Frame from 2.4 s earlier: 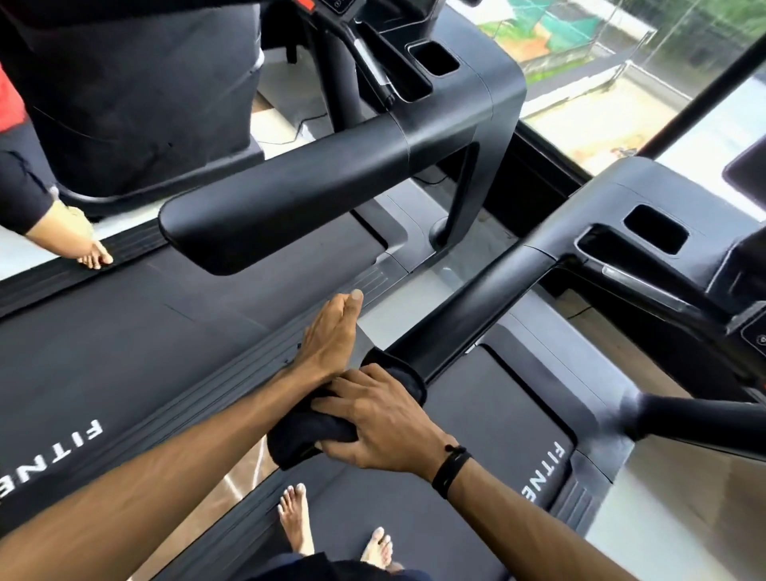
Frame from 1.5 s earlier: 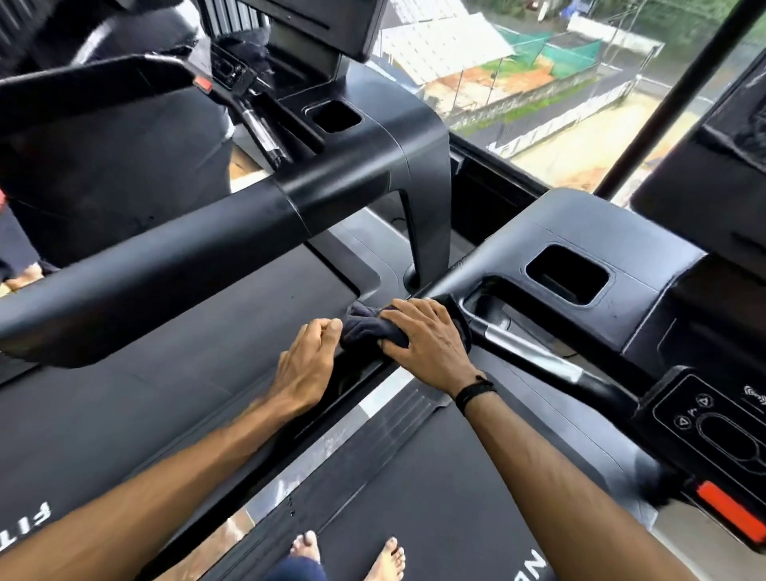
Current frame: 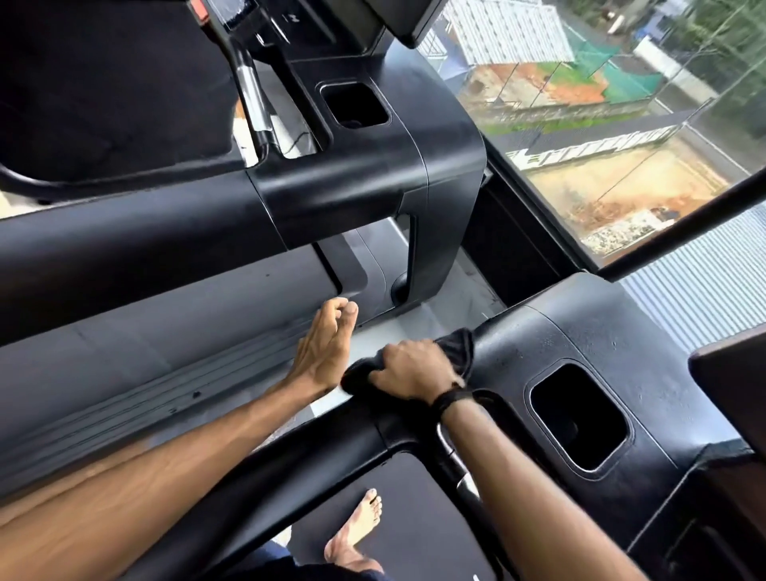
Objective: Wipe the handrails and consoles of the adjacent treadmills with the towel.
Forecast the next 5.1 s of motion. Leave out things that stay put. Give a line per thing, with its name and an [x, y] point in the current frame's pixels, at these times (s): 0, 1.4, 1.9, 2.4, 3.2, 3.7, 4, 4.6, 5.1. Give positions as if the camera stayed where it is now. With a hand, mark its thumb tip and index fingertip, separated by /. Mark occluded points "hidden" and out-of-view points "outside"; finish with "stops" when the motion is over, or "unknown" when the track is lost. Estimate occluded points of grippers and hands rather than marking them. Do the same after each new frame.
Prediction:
dark grey and green towel: [413, 363] [461, 343] [534, 316] [525, 344] [542, 309] [536, 327] [583, 289] [588, 290] [522, 308]
left hand: [356, 302]/[355, 307] [414, 295]/[405, 320] [455, 309]/[441, 317] [450, 296]/[450, 316] [443, 266]/[445, 279] [479, 269]/[467, 270] [501, 283]/[488, 274] [495, 279]/[478, 271] [482, 259]/[464, 254]
right hand: [375, 369]/[390, 365] [418, 351]/[424, 348] [494, 314]/[498, 316] [501, 348]/[494, 322] [516, 309]/[517, 301] [525, 327]/[521, 305] [552, 280]/[557, 280] [558, 279]/[562, 278] [460, 311]/[473, 320]

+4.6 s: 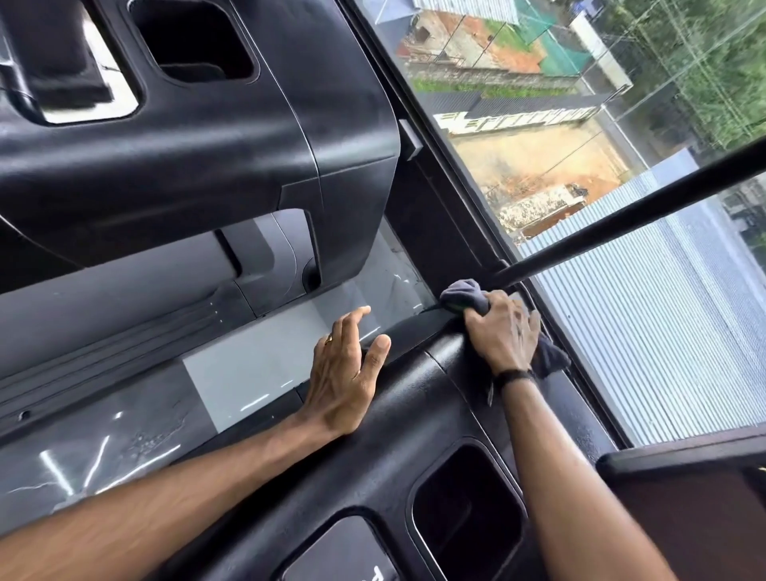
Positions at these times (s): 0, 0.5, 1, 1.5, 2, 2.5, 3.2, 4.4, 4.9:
dark grey and green towel: [500, 328] [422, 358] [463, 371] [506, 395] [542, 380] [506, 368] [549, 386] outside [433, 535]
left hand: [383, 337]/[371, 309] [367, 310]/[353, 286] [403, 307]/[389, 283] [443, 365]/[428, 317] [442, 378]/[429, 326] [449, 395]/[440, 326] [459, 432]/[478, 382] [452, 427]/[452, 354] [405, 471]/[403, 378]
right hand: [469, 314]/[474, 308] [343, 364]/[363, 366] [435, 373]/[437, 341] [465, 386]/[492, 352] [519, 356]/[553, 348] [486, 352]/[511, 324] [539, 386]/[550, 343] [492, 545]/[533, 510] [397, 463]/[442, 448]

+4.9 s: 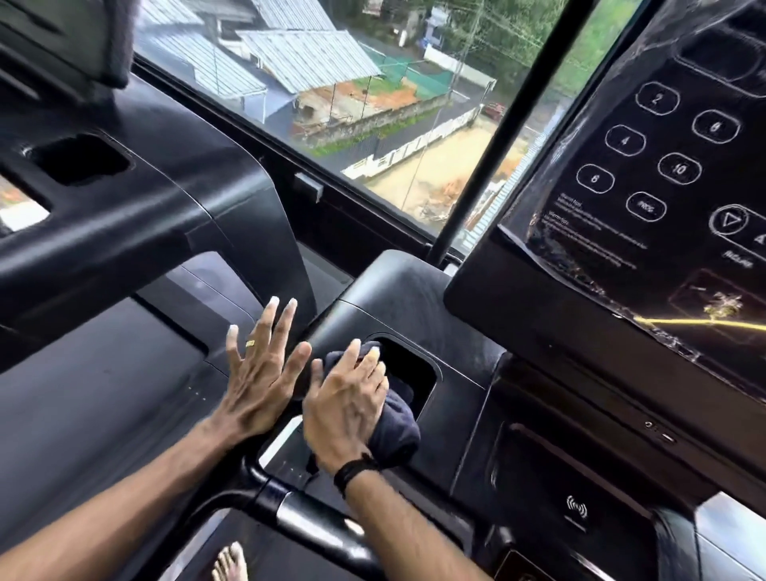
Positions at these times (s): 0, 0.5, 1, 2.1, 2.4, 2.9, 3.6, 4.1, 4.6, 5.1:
dark grey and green towel: [373, 407] [399, 410] [405, 400] [458, 380] [443, 398] [435, 330] [368, 329] [327, 363] [333, 418] [344, 403]
left hand: [307, 345]/[295, 299] [324, 337]/[319, 293] [325, 343]/[325, 300] [349, 339]/[352, 300] [345, 337]/[349, 300] [339, 324]/[335, 286] [334, 317]/[326, 279] [250, 302]/[277, 301] [253, 329]/[276, 317] [306, 358]/[315, 340]
right hand: [321, 364]/[360, 349] [364, 363]/[377, 377] [319, 376]/[367, 411] [424, 352]/[452, 332] [409, 376]/[442, 349] [401, 309]/[424, 288] [312, 327]/[322, 297] [248, 374]/[251, 351] [268, 450]/[308, 385] [317, 425]/[323, 364]

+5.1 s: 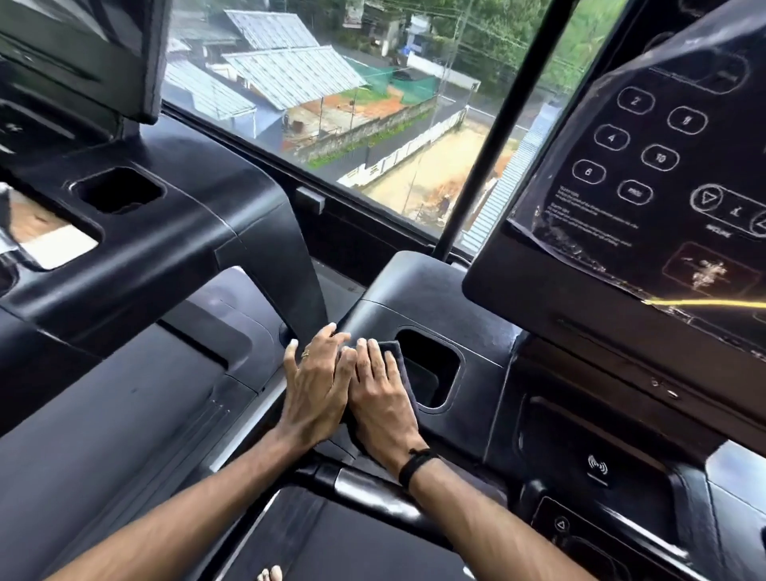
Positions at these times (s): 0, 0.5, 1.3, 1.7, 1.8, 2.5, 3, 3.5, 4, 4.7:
dark grey and green towel: [378, 389] [442, 427] [477, 418] [462, 390] [461, 372] [459, 362] [459, 362] [459, 363] [490, 414] [656, 480]
left hand: [348, 348]/[348, 334] [424, 373]/[417, 347] [413, 350]/[401, 326] [398, 333]/[391, 309] [395, 329]/[387, 307] [400, 332]/[389, 309] [400, 333]/[388, 308] [405, 338]/[391, 312] [457, 373]/[451, 346] [538, 426]/[511, 383]
right hand: [356, 411]/[356, 357] [438, 471]/[463, 419] [436, 379]/[495, 351] [431, 344]/[472, 321] [429, 330]/[466, 309] [430, 321]/[464, 301] [430, 321]/[463, 302] [428, 326]/[462, 302] [477, 397]/[488, 351] [649, 471]/[666, 423]

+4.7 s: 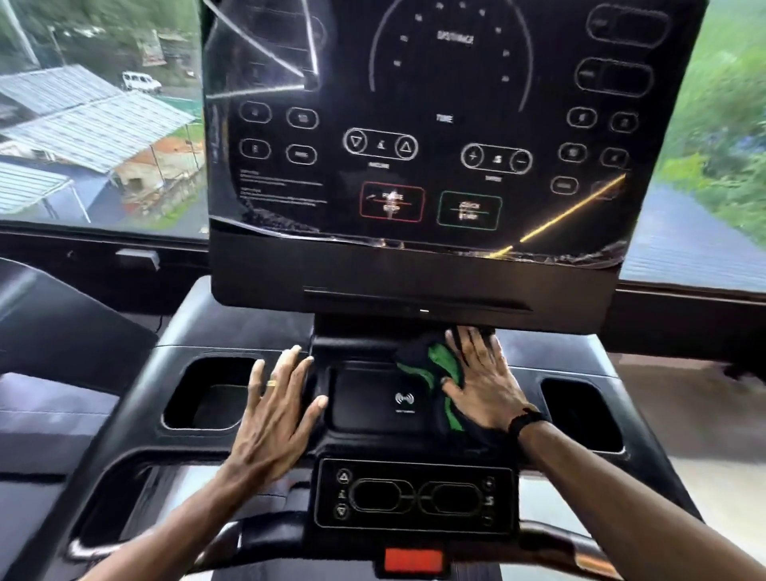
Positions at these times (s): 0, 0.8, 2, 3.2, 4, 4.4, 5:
dark grey and green towel: [455, 386] [441, 399] [350, 397] [346, 401] [436, 401] [457, 410] [498, 393]
left hand: [323, 394]/[307, 363] [310, 388]/[297, 355] [291, 369]/[272, 342] [312, 388]/[300, 350] [363, 402]/[354, 362] [376, 396]/[365, 362] [469, 388]/[463, 352]
right hand: [443, 382]/[452, 334] [432, 409]/[439, 362] [325, 423]/[303, 377] [339, 421]/[320, 368] [438, 426]/[425, 368] [464, 429]/[464, 379] [496, 390]/[508, 355]

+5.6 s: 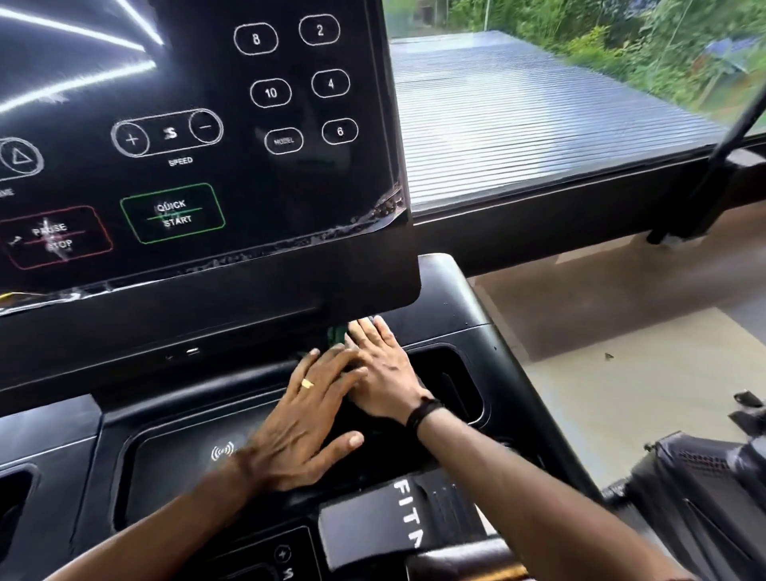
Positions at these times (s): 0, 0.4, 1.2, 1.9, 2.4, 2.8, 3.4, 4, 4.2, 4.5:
dark grey and green towel: [359, 365] [373, 332] [423, 311] [465, 343] [537, 430] [467, 361] [410, 451] [445, 412] [449, 434] [440, 435]
left hand: [367, 421]/[366, 365] [403, 405]/[396, 359] [409, 410]/[404, 363] [414, 409]/[405, 362] [412, 410]/[403, 358] [402, 401]/[392, 347] [378, 380]/[373, 336] [374, 374]/[373, 340] stops
right hand: [345, 371]/[350, 347] [376, 302]/[377, 263] [410, 288]/[428, 257] [454, 324]/[483, 306] [526, 397]/[541, 419] [452, 346]/[479, 311] [362, 441]/[398, 392] [413, 385]/[428, 371] [395, 428]/[413, 397] [381, 436]/[442, 438]

